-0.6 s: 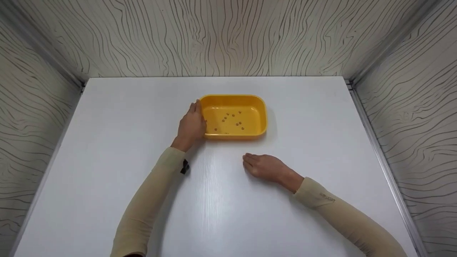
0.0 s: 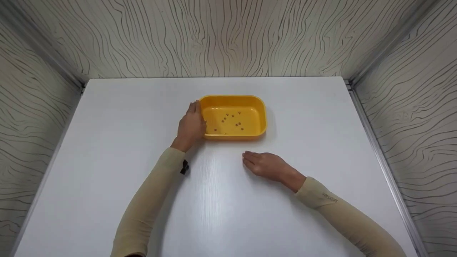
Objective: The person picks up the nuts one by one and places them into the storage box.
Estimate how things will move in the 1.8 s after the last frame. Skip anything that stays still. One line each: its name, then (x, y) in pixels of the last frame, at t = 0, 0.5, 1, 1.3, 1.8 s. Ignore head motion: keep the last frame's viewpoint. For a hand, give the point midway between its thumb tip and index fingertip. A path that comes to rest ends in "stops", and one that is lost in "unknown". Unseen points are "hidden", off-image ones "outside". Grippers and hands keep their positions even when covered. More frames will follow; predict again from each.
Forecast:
small metal nut: (243, 155) (239, 151) (236, 143) (232, 133) (226, 119)
right hand: (253, 166) (250, 162) (244, 153) (240, 143) (232, 127)

